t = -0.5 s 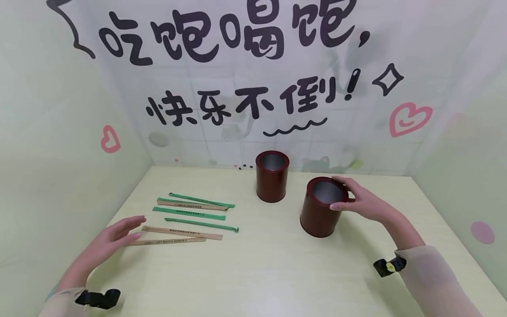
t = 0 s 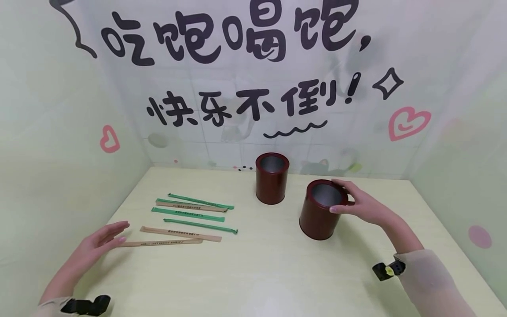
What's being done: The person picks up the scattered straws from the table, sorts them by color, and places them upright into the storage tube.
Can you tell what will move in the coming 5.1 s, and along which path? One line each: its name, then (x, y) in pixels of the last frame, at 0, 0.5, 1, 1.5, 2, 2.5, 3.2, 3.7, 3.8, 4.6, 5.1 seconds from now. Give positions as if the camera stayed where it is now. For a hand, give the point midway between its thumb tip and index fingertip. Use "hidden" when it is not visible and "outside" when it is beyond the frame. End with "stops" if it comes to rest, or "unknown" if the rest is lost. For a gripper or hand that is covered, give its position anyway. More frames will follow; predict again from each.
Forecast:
brown paper-wrapped straw: (158, 243) (157, 242) (161, 242) (171, 231) (191, 203) (231, 188) (283, 180) (307, 189) (311, 190) (315, 193) (315, 193)
left hand: (119, 229) (117, 241) (119, 247) (123, 236) (144, 210) (182, 190) (240, 169) (288, 177) (294, 181) (246, 186) (192, 200)

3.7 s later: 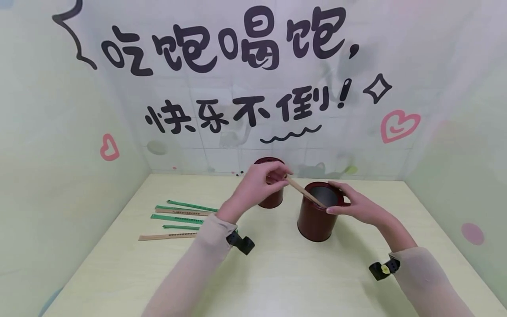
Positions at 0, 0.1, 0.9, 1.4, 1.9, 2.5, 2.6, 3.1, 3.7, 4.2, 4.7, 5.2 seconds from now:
brown paper-wrapped straw: (180, 236) (180, 236) (180, 236) (180, 236) (180, 236) (180, 235) (181, 235) (181, 240) (194, 221) (217, 203) (244, 182) (278, 176)
left hand: (284, 180) (290, 184) (244, 189) (191, 205) (156, 220) (146, 236) (145, 238) (146, 240) (153, 228) (175, 201) (207, 172) (239, 164)

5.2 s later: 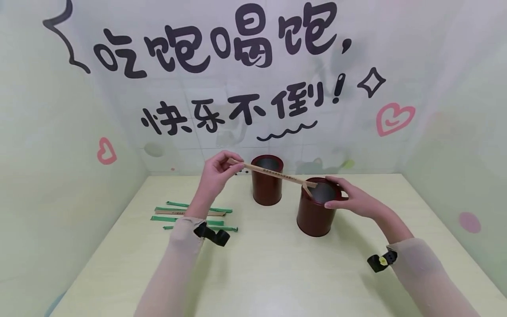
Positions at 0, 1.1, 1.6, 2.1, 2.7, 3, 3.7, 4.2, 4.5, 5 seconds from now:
brown paper-wrapped straw: (274, 173) (300, 190) stops
brown paper-wrapped straw: (188, 212) (188, 212) (188, 212) (188, 212) (189, 212) (188, 215) (193, 185) (213, 159) (232, 169) (274, 168)
left hand: (235, 162) (249, 173) (201, 170) (157, 187) (152, 207) (155, 211) (158, 198) (171, 173) (191, 163) (234, 161)

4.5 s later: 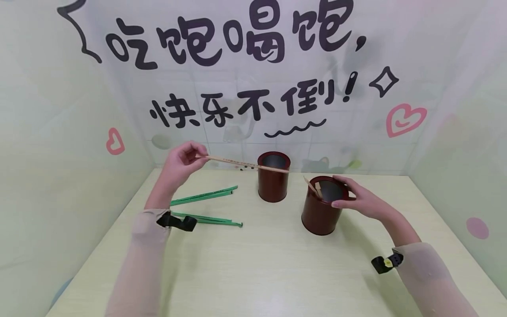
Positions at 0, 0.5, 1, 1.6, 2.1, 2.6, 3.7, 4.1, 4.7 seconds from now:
brown paper-wrapped straw: (243, 165) (286, 165) (315, 181) stops
left hand: (200, 157) (244, 157) (279, 174) (240, 170) (216, 170) (198, 171) (175, 186) (166, 194) (160, 201)
right hand: (326, 189) (326, 189) (326, 189) (333, 188) (329, 154) (277, 154) (274, 159) (272, 161) (270, 163)

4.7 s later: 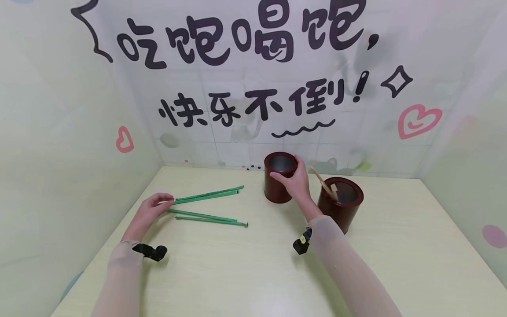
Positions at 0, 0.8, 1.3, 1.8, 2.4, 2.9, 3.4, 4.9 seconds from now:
green paper-wrapped straw: (202, 216) (201, 215) (199, 223) (204, 209) (219, 180) (229, 165) (243, 161) (267, 165)
left hand: (167, 199) (167, 208) (170, 214) (171, 208) (183, 181) (197, 156) (217, 152) (227, 168)

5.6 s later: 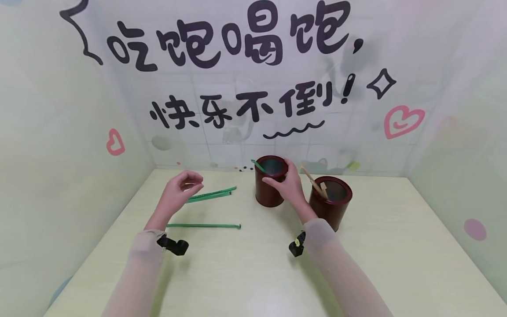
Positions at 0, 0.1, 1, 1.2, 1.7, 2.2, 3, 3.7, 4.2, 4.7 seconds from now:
green paper-wrapped straw: (203, 225) (203, 225) (203, 225) (203, 225) (203, 225) (202, 225) (207, 220) (212, 180) (231, 160) (248, 158)
left hand: (196, 182) (193, 184) (171, 205) (168, 209) (167, 217) (166, 224) (167, 218) (172, 185) (188, 161) (214, 154)

